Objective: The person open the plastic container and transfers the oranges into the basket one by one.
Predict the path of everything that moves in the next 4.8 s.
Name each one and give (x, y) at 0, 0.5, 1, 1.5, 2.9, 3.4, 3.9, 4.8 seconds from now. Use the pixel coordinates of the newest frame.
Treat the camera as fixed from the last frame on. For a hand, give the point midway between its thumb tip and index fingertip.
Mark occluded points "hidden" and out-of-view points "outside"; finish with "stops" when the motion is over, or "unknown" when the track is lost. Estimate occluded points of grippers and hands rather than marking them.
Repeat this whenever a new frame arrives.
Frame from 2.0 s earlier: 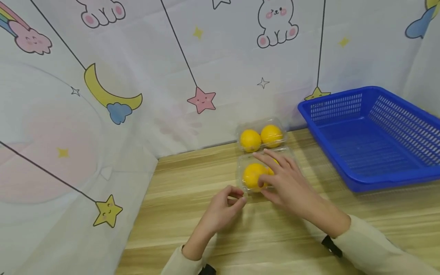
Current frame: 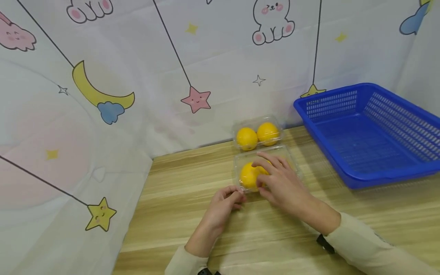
left hand: (240, 191) (240, 191) (234, 188) (236, 189) (235, 188) (234, 176) stops
right hand: (256, 188) (254, 188) (254, 188) (253, 188) (293, 179) stops

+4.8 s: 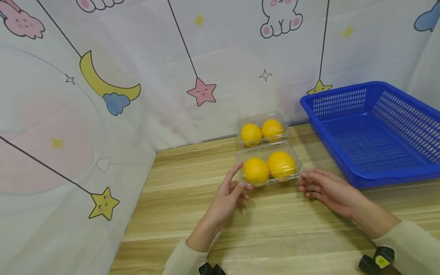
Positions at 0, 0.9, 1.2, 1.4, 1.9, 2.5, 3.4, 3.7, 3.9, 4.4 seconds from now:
left hand: (239, 172) (239, 171) (233, 169) (236, 170) (240, 177) (239, 179) (251, 200) stops
right hand: (295, 174) (296, 175) (295, 176) (295, 175) (296, 175) (304, 161) (250, 167) (247, 171) (246, 173) (244, 175)

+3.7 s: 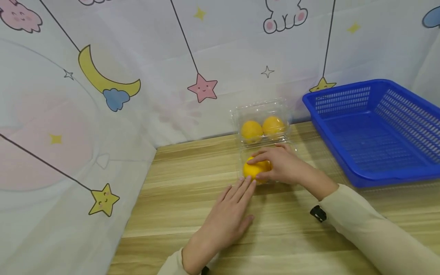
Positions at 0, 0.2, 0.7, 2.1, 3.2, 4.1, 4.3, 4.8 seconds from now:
yellow-orange fruit: (256, 169) (256, 169) (256, 170) (256, 169) (259, 158) (308, 144) (326, 138) (357, 133)
right hand: (247, 169) (247, 172) (244, 173) (244, 169) (248, 158) (296, 147) (313, 140) (344, 132)

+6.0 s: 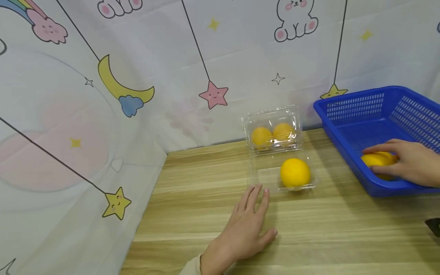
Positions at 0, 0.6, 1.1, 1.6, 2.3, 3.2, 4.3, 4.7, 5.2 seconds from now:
yellow-orange fruit: (380, 164) (384, 170) (383, 170) (384, 170) (385, 170) (384, 171) (389, 170) stops
right hand: (362, 160) (359, 160) (361, 161) (364, 156) (364, 156) (365, 155) (316, 150) (291, 162) (280, 169)

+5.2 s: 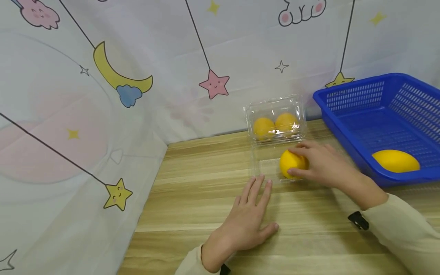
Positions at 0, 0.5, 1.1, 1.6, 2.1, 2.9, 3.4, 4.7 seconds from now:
yellow-orange fruit: (294, 163) (288, 164) (286, 163) (287, 163) (287, 163) (299, 143) (327, 135) (375, 127)
right hand: (283, 161) (274, 162) (273, 161) (273, 161) (274, 161) (284, 141) (311, 134) (362, 119)

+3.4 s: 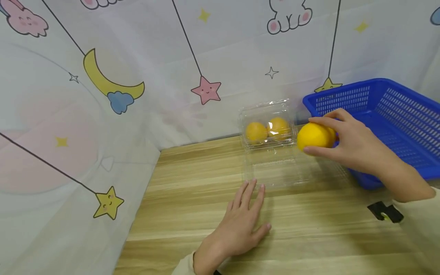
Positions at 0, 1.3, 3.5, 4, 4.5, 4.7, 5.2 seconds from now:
yellow-orange fruit: (316, 138) (361, 130) hidden hidden (357, 144) stops
right hand: (301, 138) (349, 123) unknown

